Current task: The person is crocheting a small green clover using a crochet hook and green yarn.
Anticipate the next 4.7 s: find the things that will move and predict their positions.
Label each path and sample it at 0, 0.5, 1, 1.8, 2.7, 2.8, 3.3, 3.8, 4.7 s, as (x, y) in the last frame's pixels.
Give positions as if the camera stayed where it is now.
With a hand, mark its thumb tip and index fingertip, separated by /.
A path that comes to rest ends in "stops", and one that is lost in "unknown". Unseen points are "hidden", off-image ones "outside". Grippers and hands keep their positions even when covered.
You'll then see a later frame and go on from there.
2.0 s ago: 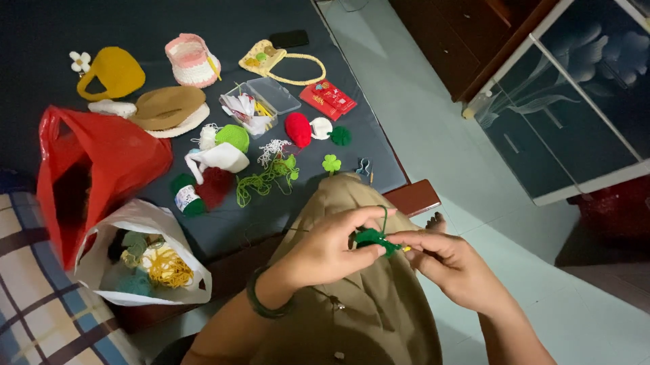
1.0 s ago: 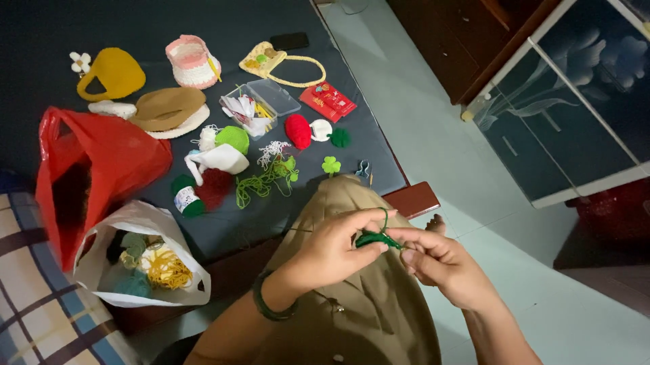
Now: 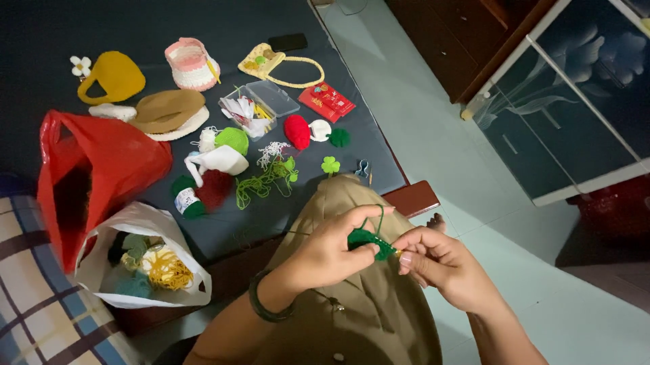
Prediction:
right hand: (405, 256)/(394, 251) (405, 253)/(398, 246) (405, 251)/(396, 244) (406, 252)/(394, 244) (405, 252)/(393, 243) (406, 252)/(392, 243) (405, 252)/(393, 245) (405, 252)/(392, 245) (402, 254)/(379, 236)

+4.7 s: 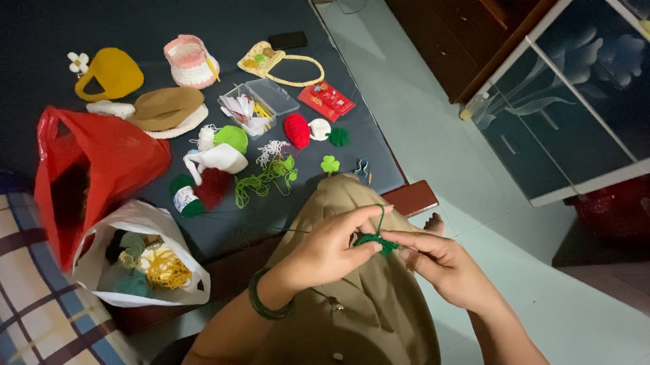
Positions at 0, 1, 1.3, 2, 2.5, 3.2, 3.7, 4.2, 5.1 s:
dark green crochet piece: (375, 240) (376, 241) (378, 235) (385, 237) (384, 242) (379, 248) (378, 248) (379, 247) (389, 240)
yellow-handled crochet hook: (400, 248) (402, 247) (403, 243) (410, 242) (409, 247) (411, 258) (410, 253) (418, 261) (406, 246)
left hand: (375, 245)/(388, 208) (376, 246)/(390, 208) (376, 238)/(392, 212) (383, 236)/(387, 198) (381, 243)/(388, 203) (374, 252)/(397, 217) (375, 254)/(397, 219) (380, 253)/(399, 221) (392, 242)/(396, 206)
right hand: (402, 253)/(379, 234) (405, 252)/(381, 235) (404, 249)/(385, 233) (406, 249)/(414, 229) (412, 252)/(412, 246) (416, 263)/(409, 256) (427, 265)/(413, 255) (417, 266)/(411, 263) (408, 252)/(411, 236)

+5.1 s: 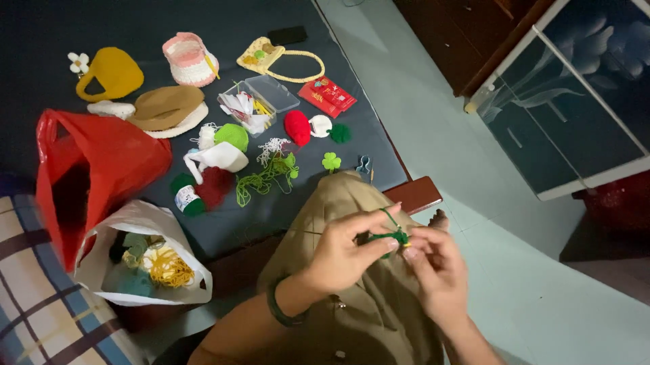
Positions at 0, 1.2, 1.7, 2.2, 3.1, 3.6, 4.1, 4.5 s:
dark green crochet piece: (389, 238) (376, 243) (376, 242) (378, 244) (385, 240) (376, 243) stops
yellow-handled crochet hook: (407, 244) (413, 257) (411, 259) (410, 257) (416, 248) (416, 256) (422, 264) (413, 259)
left hand: (393, 240)/(396, 203) (378, 247)/(399, 227) (385, 247)/(400, 227) (388, 249)/(384, 249) (396, 244)/(398, 211) (390, 248)/(400, 230) stops
right hand: (409, 250)/(413, 233) (425, 264)/(416, 261) (413, 265)/(395, 243) (415, 265)/(402, 246) (415, 256)/(425, 244) (418, 261)/(421, 257) (420, 269)/(419, 264) (416, 268)/(407, 241)

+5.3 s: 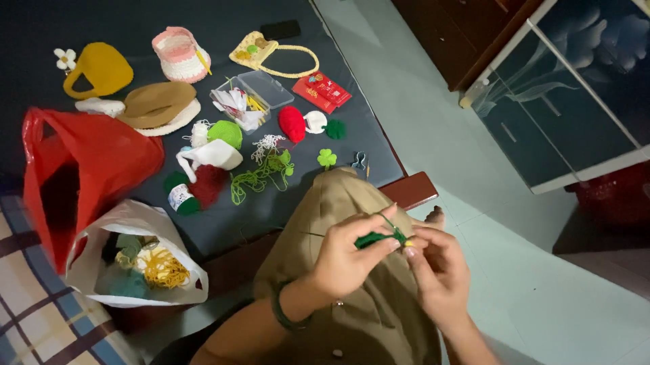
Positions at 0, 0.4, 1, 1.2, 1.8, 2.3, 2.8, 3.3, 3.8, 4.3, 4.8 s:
yellow-handled crochet hook: (409, 243) (411, 247) (418, 258) (414, 257) (411, 258) (405, 241) (409, 246) (412, 257) (410, 251) (399, 243) (404, 241)
left hand: (395, 241)/(397, 224) (389, 244)/(394, 210) (384, 244)/(400, 217) (389, 246)/(402, 219) (393, 247)/(386, 252) (395, 238)/(393, 203) (383, 241)/(383, 242) (387, 245)/(398, 232) (388, 255)/(402, 222) (385, 236)/(389, 232) (381, 236)/(392, 209)
right hand: (409, 252)/(416, 234) (421, 252)/(419, 252) (418, 264)/(416, 257) (420, 260)/(415, 259) (418, 266)/(400, 245) (407, 248)/(408, 235) (420, 253)/(416, 253) (418, 261)/(413, 258) (417, 260)/(404, 237) (401, 247)/(397, 235) (416, 252)/(412, 247)

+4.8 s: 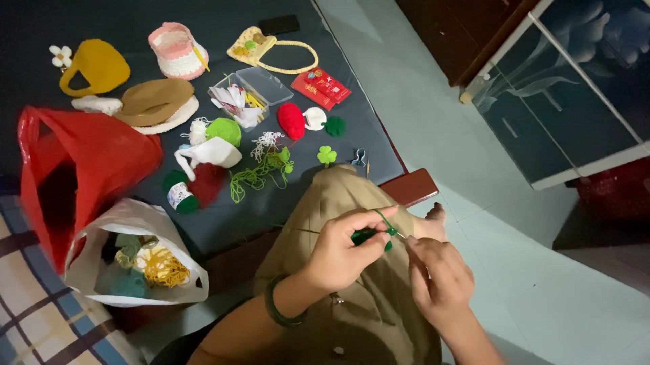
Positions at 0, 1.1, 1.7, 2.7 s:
dark green crochet piece: (372, 236) (391, 249) (390, 242) (382, 238)
yellow-handled crochet hook: (406, 239) (417, 251) (405, 241) (401, 236)
left hand: (383, 234)/(394, 207) (395, 250)/(405, 229) (385, 239)/(387, 240) (384, 237)/(370, 241)
right hand: (418, 250)/(414, 246) (422, 259)/(408, 241) (406, 247)/(408, 233) (406, 243)/(395, 224)

